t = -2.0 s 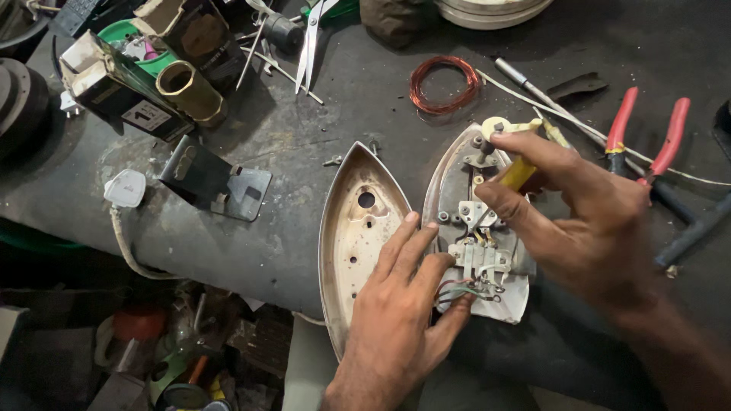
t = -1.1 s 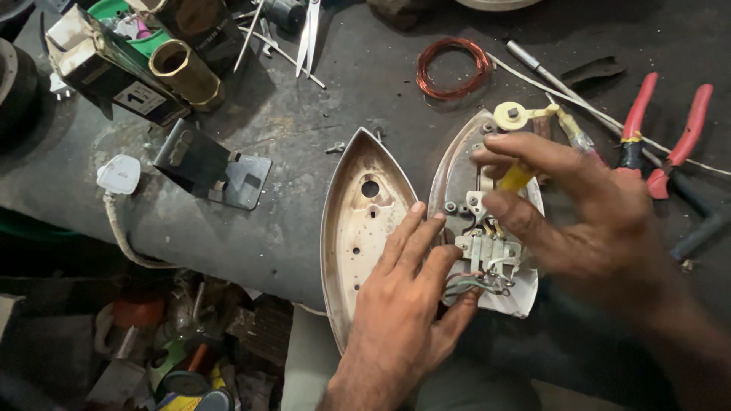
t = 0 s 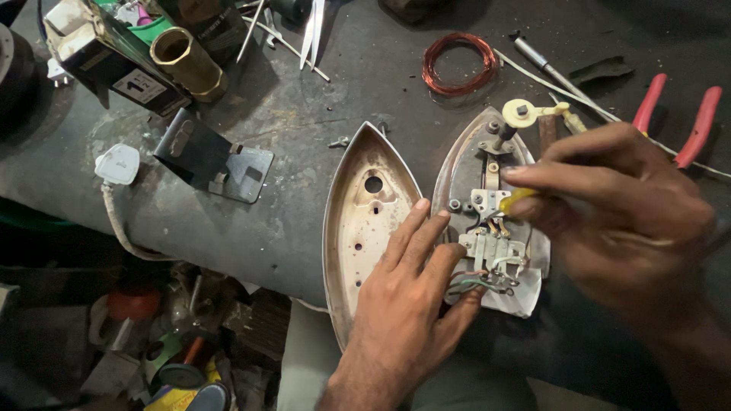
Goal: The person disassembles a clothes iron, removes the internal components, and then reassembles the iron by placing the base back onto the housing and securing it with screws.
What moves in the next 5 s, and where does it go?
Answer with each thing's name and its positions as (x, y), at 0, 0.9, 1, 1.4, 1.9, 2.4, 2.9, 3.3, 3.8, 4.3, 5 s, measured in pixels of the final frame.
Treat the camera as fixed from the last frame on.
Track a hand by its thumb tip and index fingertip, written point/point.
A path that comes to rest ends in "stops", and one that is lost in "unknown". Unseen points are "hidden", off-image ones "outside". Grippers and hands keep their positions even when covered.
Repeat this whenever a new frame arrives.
yellow-handled screwdriver: (514, 201) (509, 196) (506, 204) (508, 205) (505, 201) (522, 189) (523, 182) (547, 191) (554, 184) (575, 176) (554, 167)
left hand: (472, 297)/(460, 253) (476, 295)/(461, 252) (475, 295)/(461, 252) (475, 294)/(460, 251) (474, 294)/(460, 252) (473, 291)/(459, 250) (472, 296)/(451, 235) stops
right hand: (511, 201)/(513, 164) (521, 198)/(517, 160) (509, 195)/(506, 163) (511, 194)/(513, 164) (505, 198)/(506, 158) (546, 168)/(552, 127) (539, 180)/(564, 138) (573, 156)/(599, 130) (569, 139)/(589, 121) (524, 178)/(561, 150) (525, 176)/(545, 118)

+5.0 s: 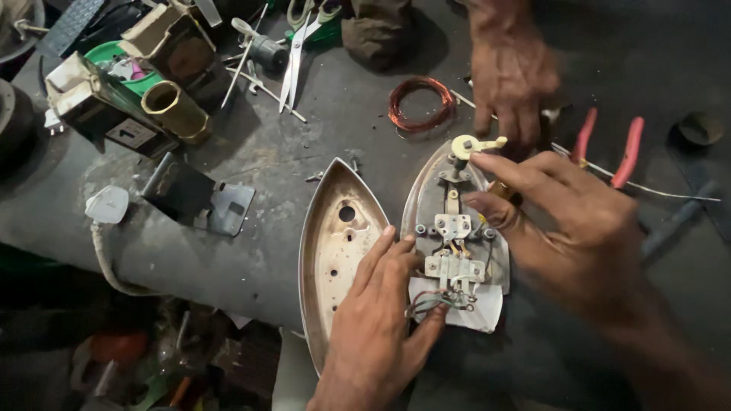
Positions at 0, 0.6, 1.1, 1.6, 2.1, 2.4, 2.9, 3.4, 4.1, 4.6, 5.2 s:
yellow-handled screwdriver: (498, 194) (488, 215) (490, 213) (544, 180) (538, 211) (535, 229) stops
chrome iron cover: (339, 253) (339, 253) (339, 253) (339, 253) (352, 274) (353, 276) (352, 273) (389, 261) (449, 255) (459, 276) (458, 272)
cream plastic thermostat lever: (469, 146) (469, 146) (469, 146) (469, 146) (469, 146) (469, 146) (469, 148) (517, 121) (537, 130) (531, 132) (550, 121)
left hand: (439, 309)/(416, 254) (438, 311)/(417, 258) (439, 308)/(418, 255) (440, 305)/(417, 251) (312, 268)/(291, 266) (310, 272)/(297, 287) (310, 263)/(302, 275) (379, 287)/(340, 262) (520, 344)/(509, 295) (447, 381)/(393, 310) (460, 396)/(439, 306)
right hand: (471, 202)/(481, 154) (488, 217)/(473, 173) (497, 197)/(507, 175) (605, 160)/(603, 136) (499, 171)/(517, 142) (504, 158)/(512, 125) (457, 160)/(464, 128) (498, 134)/(523, 106) (514, 139)/(520, 124) (509, 141)/(515, 123) (531, 136)/(537, 112)

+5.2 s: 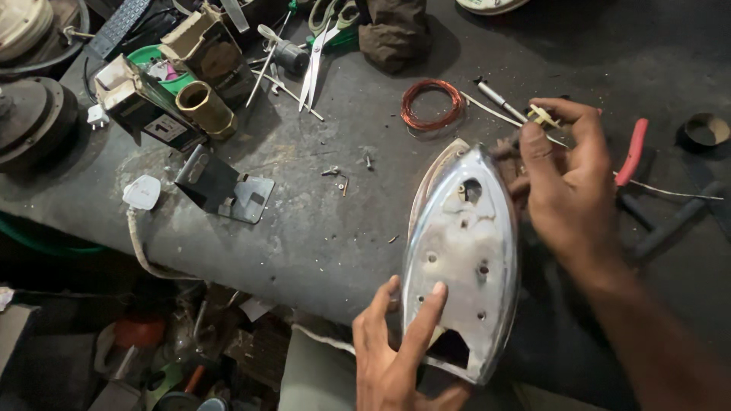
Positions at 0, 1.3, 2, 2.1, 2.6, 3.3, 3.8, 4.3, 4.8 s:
chrome iron cover: (461, 263) (455, 230) (448, 222) (448, 221) (455, 227) (457, 228) (453, 229) (456, 231) (459, 230)
cream plastic thermostat lever: (541, 115) (539, 116) (519, 254) (513, 274) (515, 273) (509, 280) (491, 256) (555, 204) (543, 215)
power cord with cream sleeve: (326, 340) (431, 278) (437, 276) (439, 275) (453, 296) (440, 318) (418, 303) (395, 321) (394, 325)
left hand: (463, 383)/(442, 292) (467, 322)/(412, 268) (447, 280)/(427, 259) (451, 283)/(430, 260) (468, 313)/(440, 292) (446, 334)/(418, 319) (420, 313)/(395, 298) (383, 273)/(391, 269) (419, 255)/(404, 220)
right hand: (528, 132)/(535, 111) (526, 125)/(534, 105) (487, 337)/(451, 223) (488, 351)/(445, 237) (478, 325)/(455, 237) (492, 326)/(479, 268) (488, 323)/(479, 288) (506, 211)/(533, 213) (492, 226)/(513, 243)

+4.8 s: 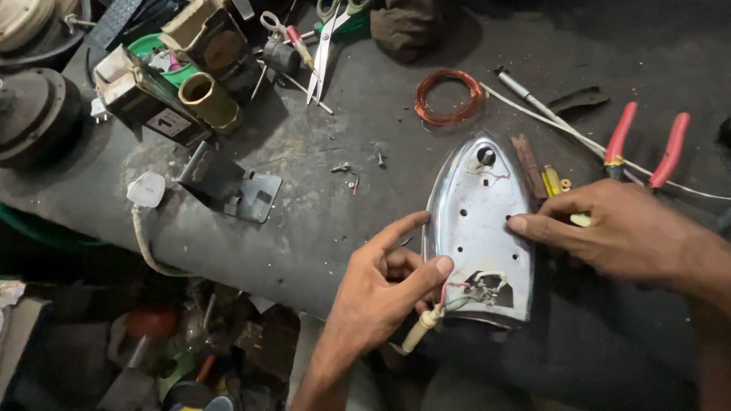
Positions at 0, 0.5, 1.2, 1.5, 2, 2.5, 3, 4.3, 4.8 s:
chrome iron cover: (483, 231) (482, 230) (474, 226) stops
cream plastic thermostat lever: (580, 219) (586, 216) (563, 195) (562, 196) (572, 204) (568, 210) (579, 225) (593, 227) (598, 235)
left hand: (443, 265)/(425, 221) (442, 261)/(421, 225) (448, 204)/(429, 184) (445, 211)/(427, 179) (441, 211)/(427, 176) (429, 225)/(429, 176) (428, 218)/(426, 181) (426, 294)/(420, 194) (427, 292)/(420, 194)
right hand: (520, 228)/(541, 244) (527, 226)/(555, 239) (508, 193)/(514, 175) (508, 202)/(507, 188) (512, 212)/(517, 198) (515, 213)/(518, 202) (523, 232)/(528, 214) (542, 271)/(522, 201) (540, 276)/(530, 209)

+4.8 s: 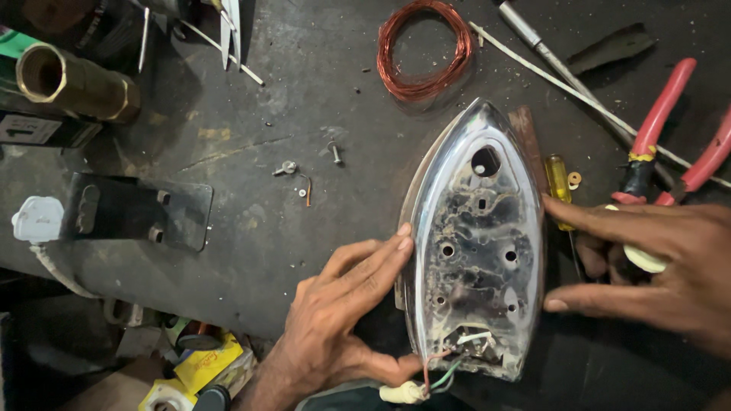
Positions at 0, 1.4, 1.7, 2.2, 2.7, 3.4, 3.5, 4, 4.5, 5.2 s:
cream plastic thermostat lever: (644, 258) (622, 254) (626, 258) (634, 268) (621, 263) (659, 167) (648, 158) hidden hidden hidden
metal screw: (336, 154) (336, 154) (336, 154) (336, 154) (336, 154) (336, 154) (336, 154) (346, 158) (420, 194) (539, 252)
left hand: (419, 362)/(405, 240) (413, 358)/(404, 245) (408, 347)/(403, 244) (408, 342)/(403, 246) (405, 336)/(398, 243) (391, 391)/(386, 273) (378, 343)/(383, 263) (344, 185)/(352, 167) outside/(590, 386) outside/(416, 366)
right hand: (558, 303)/(553, 204) (548, 299)/(537, 206) (551, 298)/(540, 205) (556, 308)/(542, 216) (550, 303)/(541, 214) (568, 196)/(576, 168) (574, 207)/(574, 178) (625, 233)/(652, 205) outside/(592, 374) (572, 301)/(548, 267)

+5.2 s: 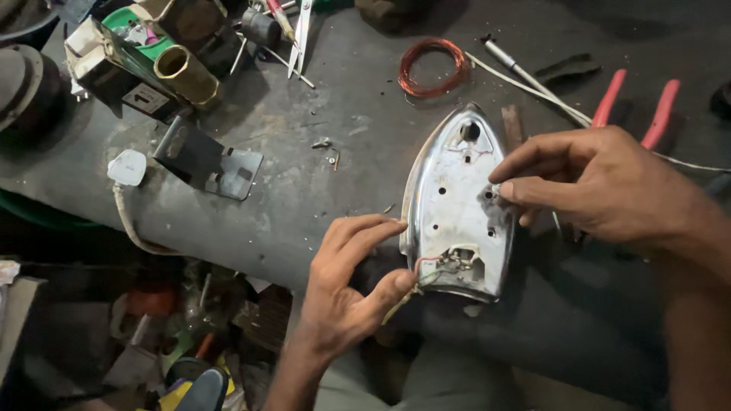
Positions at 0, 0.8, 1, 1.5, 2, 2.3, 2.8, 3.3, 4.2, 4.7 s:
chrome iron cover: (461, 208) (468, 209) (468, 208) (467, 207) (458, 204) (454, 196) (457, 194) (453, 194) (434, 167) (450, 163)
metal screw: (495, 190) (488, 192) (487, 197) (482, 197) (481, 195) (480, 191) (486, 191) (508, 143) (532, 122) (550, 106)
left hand: (412, 277)/(395, 226) (405, 267)/(382, 226) (407, 266)/(384, 228) (406, 267)/(385, 231) (479, 306)/(426, 215) (494, 290)/(452, 192) (506, 299)/(460, 194) (501, 297)/(452, 188) (438, 217)/(423, 197) (521, 267)/(397, 166)
right hand: (507, 189)/(494, 180) (498, 194)/(494, 183) (496, 200)/(482, 188) (491, 222)/(489, 192) (488, 215)/(477, 181) (492, 207)/(491, 179) (490, 202)/(499, 178) (528, 139)/(516, 145) (528, 120)/(509, 143) (577, 80)/(539, 98)

